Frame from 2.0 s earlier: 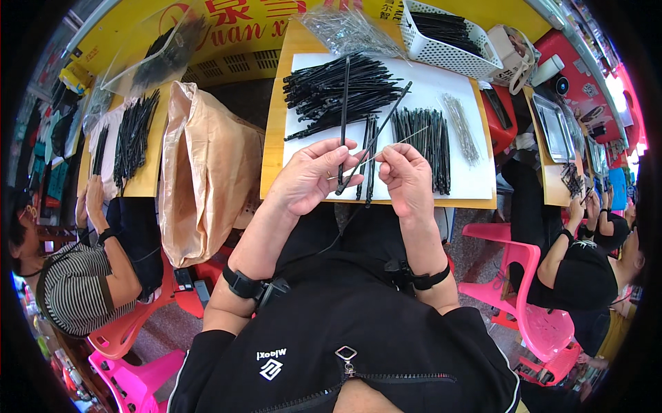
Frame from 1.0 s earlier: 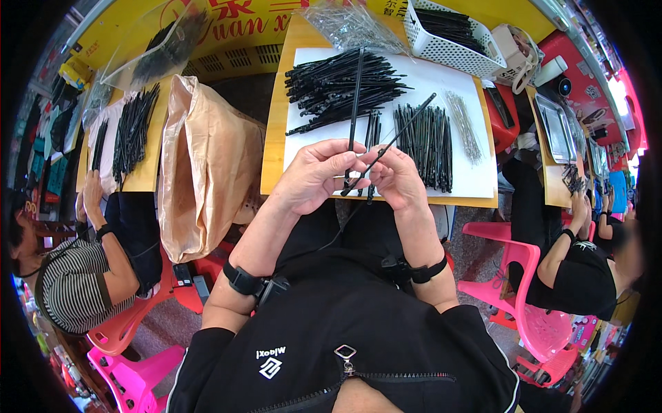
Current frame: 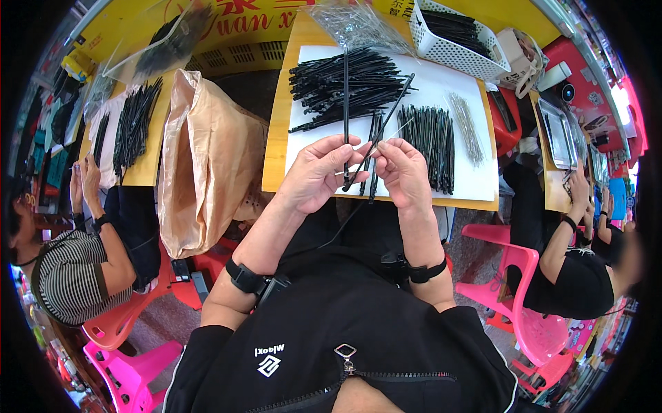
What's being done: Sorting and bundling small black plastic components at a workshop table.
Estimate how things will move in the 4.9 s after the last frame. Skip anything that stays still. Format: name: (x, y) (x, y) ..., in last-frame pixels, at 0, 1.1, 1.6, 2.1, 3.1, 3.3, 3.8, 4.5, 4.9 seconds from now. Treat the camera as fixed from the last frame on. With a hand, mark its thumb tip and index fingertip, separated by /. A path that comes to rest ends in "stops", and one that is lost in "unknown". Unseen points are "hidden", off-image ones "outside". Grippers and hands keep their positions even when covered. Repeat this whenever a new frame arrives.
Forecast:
black hinged plastic rib: (346, 151) (353, 154) (359, 157) (362, 154) (366, 153) (368, 156) (381, 154) hidden hidden
left hand: (344, 145)/(354, 137) (350, 160)/(363, 153) (358, 165)/(370, 159) (359, 171)/(360, 162) (357, 164)/(354, 168) (360, 167)/(356, 171) (353, 163)/(367, 176) (364, 171)/(351, 169) (357, 163)/(350, 162)
right hand: (384, 142)/(383, 144) (378, 149)/(376, 148) (382, 144)/(381, 145) (387, 143)/(382, 138) (378, 153)/(379, 148) (378, 154)/(379, 152) (386, 145)/(380, 139) (393, 144)/(400, 146) (374, 170)/(381, 161)

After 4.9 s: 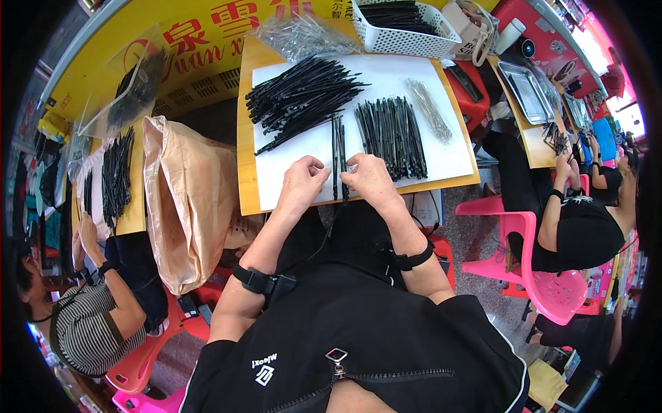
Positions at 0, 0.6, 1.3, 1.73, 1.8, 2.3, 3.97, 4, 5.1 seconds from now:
black hinged plastic rib: (344, 158) (333, 154) (337, 209) (328, 200) (326, 194) (318, 144) (295, 143) (297, 143) (313, 150)
thin metal wire: hidden hidden hidden hidden hidden hidden (383, 144) (389, 139) (357, 148)
left hand: (326, 170)/(320, 170) (335, 168)/(335, 161) (326, 199)/(321, 184) (325, 195)/(320, 181) (323, 193)/(318, 180) (322, 165)/(315, 156) (316, 145)/(315, 146) (316, 145)/(315, 146) (327, 164)/(330, 161)
right hand: (344, 172)/(351, 162) (336, 184)/(336, 177) (342, 194)/(347, 191) (340, 193)/(342, 187) (337, 190)/(339, 183) (337, 163)/(339, 160) (381, 147)/(382, 145) (395, 133)/(395, 133) (357, 143)/(353, 146)

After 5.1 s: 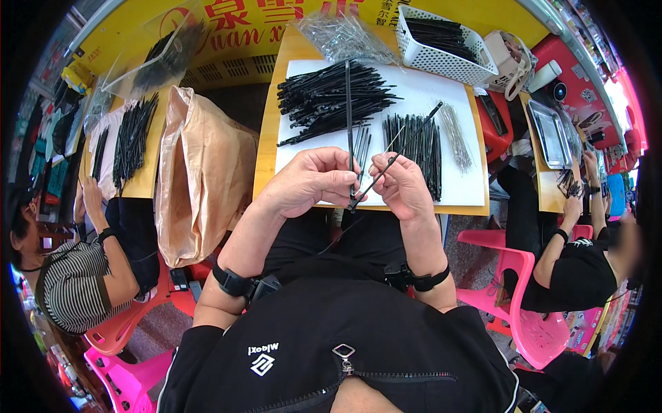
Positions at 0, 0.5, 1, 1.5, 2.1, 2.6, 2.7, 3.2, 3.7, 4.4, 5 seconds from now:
black hinged plastic rib: (352, 163) (353, 166) (353, 166) (350, 168) (347, 169) (356, 170) (357, 169) (369, 164) (363, 161) (367, 165) (409, 145)
left hand: (350, 171)/(354, 169) (352, 176)/(356, 174) (353, 179)/(357, 176) (351, 179)/(353, 177) (350, 180)/(352, 176) (354, 192)/(355, 190) (357, 191)/(361, 185) (349, 182)/(351, 177) (351, 169)/(350, 175) (358, 174)/(353, 178) (341, 179)/(338, 182)
right hand: (382, 156)/(378, 158) (379, 158)/(374, 159) (380, 157)/(379, 157) (375, 159)/(372, 160) (384, 157)/(382, 157) (378, 164)/(370, 157) (379, 164)/(370, 158) (376, 165)/(372, 160) (376, 162)/(367, 159) (374, 166)/(371, 160) (409, 144)/(416, 145)

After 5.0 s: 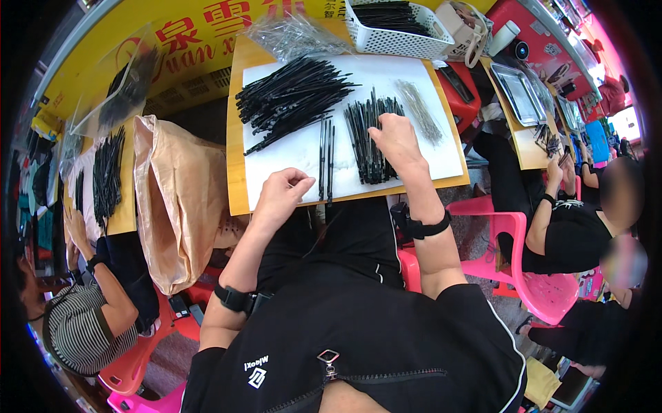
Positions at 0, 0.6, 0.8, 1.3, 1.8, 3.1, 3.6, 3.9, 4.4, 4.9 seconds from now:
black hinged plastic rib: (322, 159) (320, 160) (311, 165) (299, 168) (289, 169) (270, 163) (275, 163) (270, 160) (272, 161) (278, 162)
thin metal wire: hidden hidden hidden hidden hidden hidden (338, 144) (304, 176) (311, 204) (351, 143)
left hand: (311, 176)/(309, 179) (318, 171)/(311, 174) (309, 180)/(307, 182) (306, 180)/(305, 176) (302, 175)/(299, 171) (302, 164)/(295, 167) (294, 159)/(301, 155) (288, 153)/(297, 148) (293, 154)/(302, 148) (297, 155)/(312, 149)
right hand: (374, 128)/(381, 128) (335, 159)/(339, 158) (327, 166)/(328, 166) (318, 159)/(318, 158) (318, 168)/(318, 160) (315, 161)/(319, 161) (327, 148)/(325, 145) (320, 176)/(313, 167) (312, 189)/(300, 178) (351, 145)/(347, 140)

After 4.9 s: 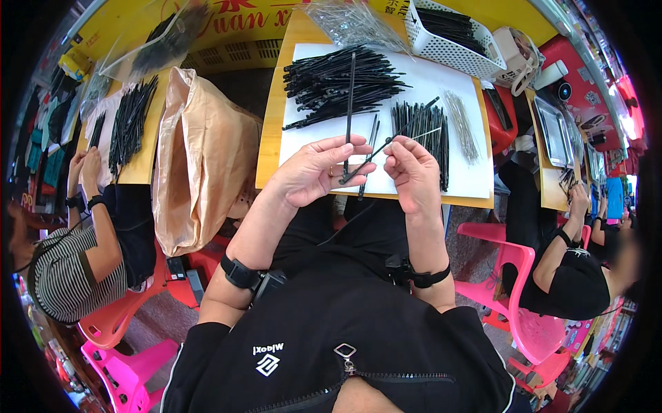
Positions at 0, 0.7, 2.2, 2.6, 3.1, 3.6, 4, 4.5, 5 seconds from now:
black hinged plastic rib: (348, 145) (349, 148) (349, 152) (361, 157) (364, 152) (359, 152) (363, 157) (391, 144) (411, 144)
thin metal wire: (398, 142) (380, 154) (395, 148) hidden hidden hidden hidden hidden hidden
left hand: (344, 142)/(359, 139) (347, 150)/(365, 144) (352, 164)/(357, 159) (357, 173)/(363, 169) (357, 164)/(355, 169) (358, 163)/(354, 165) (363, 165)/(358, 173) (356, 163)/(362, 167) (357, 172)/(347, 169)
right hand: (398, 145)/(395, 139) (380, 147)/(374, 144) (386, 160)/(379, 146) (381, 155)/(380, 139) (379, 155)/(375, 141) (382, 154)/(375, 146) (380, 154)/(380, 144) (393, 138)/(388, 133) (415, 133)/(421, 134)

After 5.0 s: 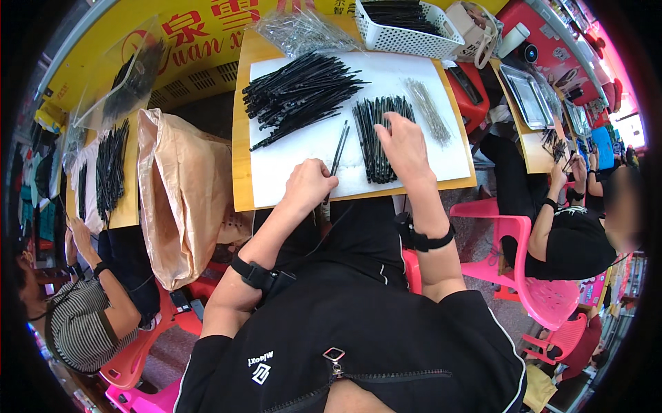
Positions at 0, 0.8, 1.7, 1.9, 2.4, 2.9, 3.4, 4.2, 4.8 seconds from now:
black hinged plastic rib: (336, 160) (321, 159) (315, 162) (312, 168) (311, 164) (306, 162) (309, 160) (314, 167) (319, 166)
thin metal wire: hidden hidden hidden hidden hidden (337, 158) (381, 140) (356, 142) hidden
left hand: (331, 177)/(320, 176) (319, 168)/(318, 165) (309, 180)/(304, 178) (308, 181)/(303, 180) (315, 163)/(317, 164) (297, 149)/(306, 151) (301, 146)/(311, 147) (308, 157)/(320, 156) (319, 164)/(330, 163)
right hand: (379, 127)/(386, 127) (337, 159)/(339, 158) (323, 175)/(325, 175) (324, 178)/(325, 175) (334, 147)/(331, 151) (340, 156)/(344, 150) (394, 135)/(395, 135) (355, 143)/(355, 145) unknown

